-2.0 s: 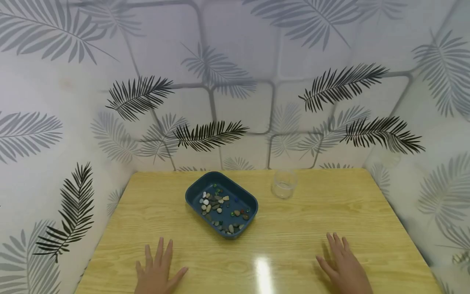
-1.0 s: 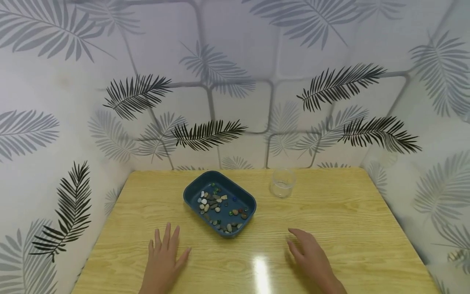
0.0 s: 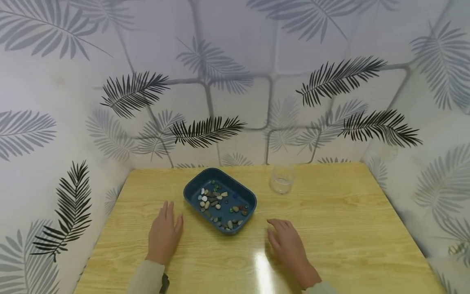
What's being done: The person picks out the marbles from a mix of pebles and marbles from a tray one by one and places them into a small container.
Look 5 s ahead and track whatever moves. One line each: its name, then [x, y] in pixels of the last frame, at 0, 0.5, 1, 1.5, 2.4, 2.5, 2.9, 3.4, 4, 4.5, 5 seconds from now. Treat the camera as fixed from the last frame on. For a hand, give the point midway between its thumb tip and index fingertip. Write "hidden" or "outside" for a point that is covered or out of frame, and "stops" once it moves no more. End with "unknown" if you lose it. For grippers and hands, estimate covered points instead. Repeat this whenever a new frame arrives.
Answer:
dark blue plastic tray: [220, 201] [220, 201] [220, 201] [221, 201] [222, 200] [222, 200] [224, 200] [226, 204] [230, 211] [234, 219] [240, 227]
left hand: [183, 204] [184, 195] [185, 187] [192, 180] [196, 180] [195, 181] [195, 183] [196, 189] [198, 199] [201, 209] [204, 218]
right hand: [266, 219] [260, 212] [259, 205] [256, 198] [252, 201] [252, 201] [253, 202] [257, 203] [262, 207] [269, 212] [275, 216]

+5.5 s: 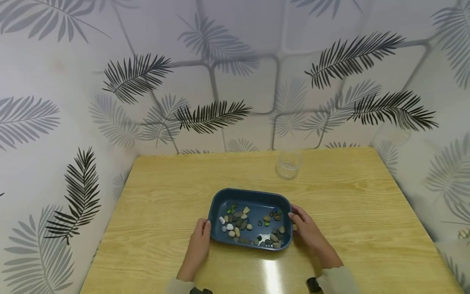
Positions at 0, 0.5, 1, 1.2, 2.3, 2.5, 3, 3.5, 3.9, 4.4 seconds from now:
left hand: [214, 216] [222, 227] [222, 225] [221, 222] [224, 208] stops
right hand: [286, 203] [290, 201] [290, 200] [290, 200] [285, 209] [279, 220] [274, 227] unknown

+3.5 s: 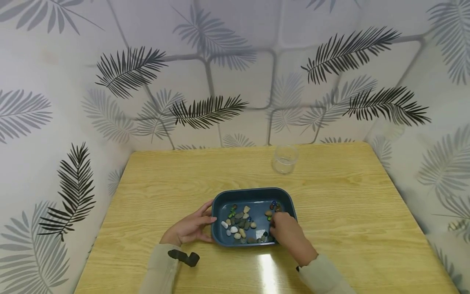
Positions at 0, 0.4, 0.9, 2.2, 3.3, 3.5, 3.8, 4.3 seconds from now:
clear glass marble: hidden hidden hidden [277, 205] [295, 173] [293, 166] [292, 161] [290, 160]

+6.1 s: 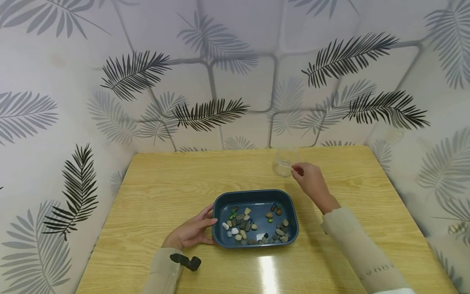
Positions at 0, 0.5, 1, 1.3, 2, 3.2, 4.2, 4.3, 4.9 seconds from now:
right hand: [288, 168] [284, 182] [278, 198] [275, 204] [270, 214] [268, 214] [268, 217] [268, 218] [265, 212]

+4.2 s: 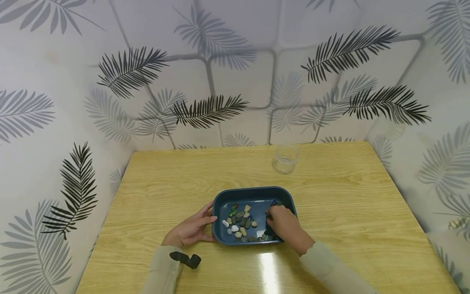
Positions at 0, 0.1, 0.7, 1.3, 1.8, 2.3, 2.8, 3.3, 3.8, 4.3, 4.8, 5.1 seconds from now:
yellow-green glass marble: hidden hidden hidden [277, 191] [285, 169] [287, 161] [287, 158] [286, 158] [287, 159] [288, 159] [284, 158] [284, 158]
right hand: [267, 215] [268, 215] [264, 209] [274, 188] [282, 168] [283, 160] [284, 157] [283, 156] [283, 158] [285, 157] [286, 161] [284, 168]

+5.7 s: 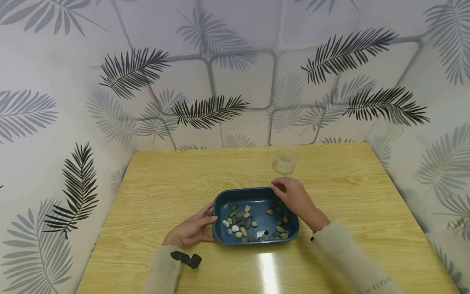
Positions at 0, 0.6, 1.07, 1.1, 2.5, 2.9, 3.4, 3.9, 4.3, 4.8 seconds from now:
blue glass marble: [252, 218] [252, 218] [252, 218] [252, 218] [251, 216] [251, 216] [254, 205] [263, 191] [280, 171] [289, 159]
right hand: [270, 183] [257, 201] [253, 208] [252, 209] [249, 212] [249, 212] [253, 202] [262, 188] [277, 171] [285, 159]

